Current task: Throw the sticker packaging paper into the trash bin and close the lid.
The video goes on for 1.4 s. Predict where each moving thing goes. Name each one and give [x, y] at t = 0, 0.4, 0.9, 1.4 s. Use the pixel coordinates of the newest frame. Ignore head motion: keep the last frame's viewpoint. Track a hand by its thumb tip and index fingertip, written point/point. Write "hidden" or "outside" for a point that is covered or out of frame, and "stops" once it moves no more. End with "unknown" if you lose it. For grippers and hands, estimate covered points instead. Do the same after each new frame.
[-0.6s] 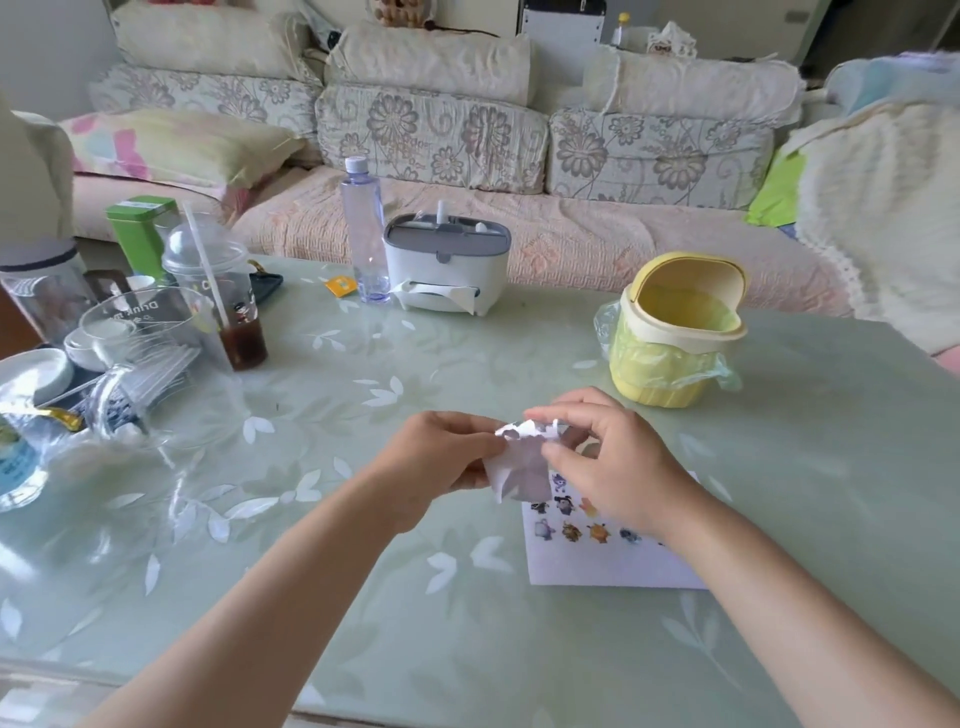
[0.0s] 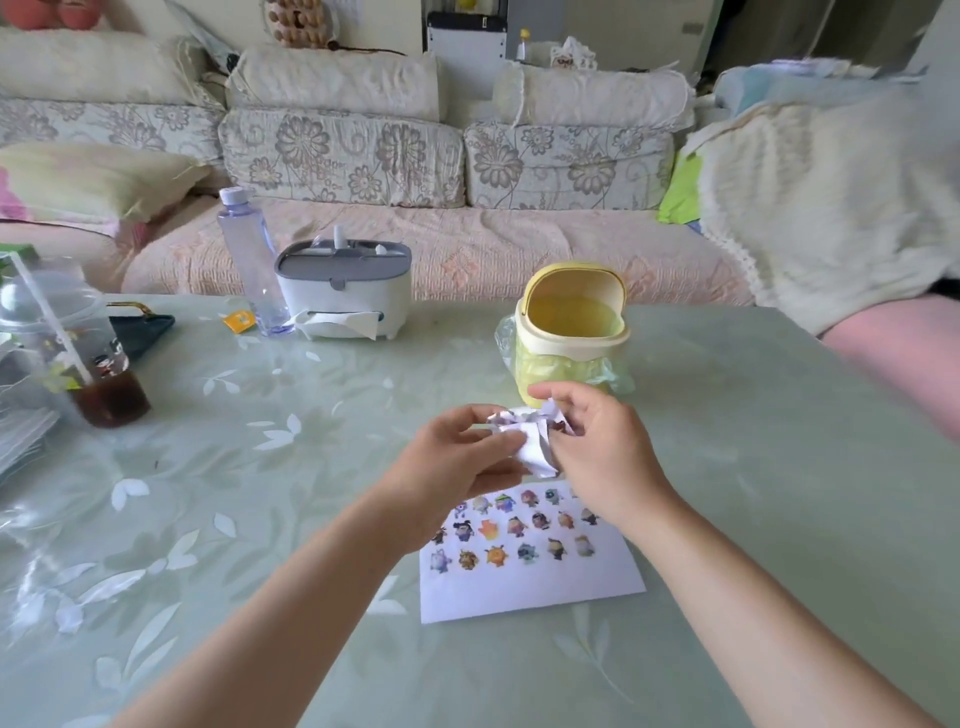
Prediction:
crumpled white packaging paper: [531, 435] [581, 354] hidden hidden
left hand: [519, 438]/[517, 430] [575, 346]/[570, 343] [534, 296]/[549, 257] [554, 314]/[559, 281]
right hand: [542, 431]/[522, 395] [574, 352]/[571, 333] [547, 315]/[551, 327] [597, 313]/[591, 266]

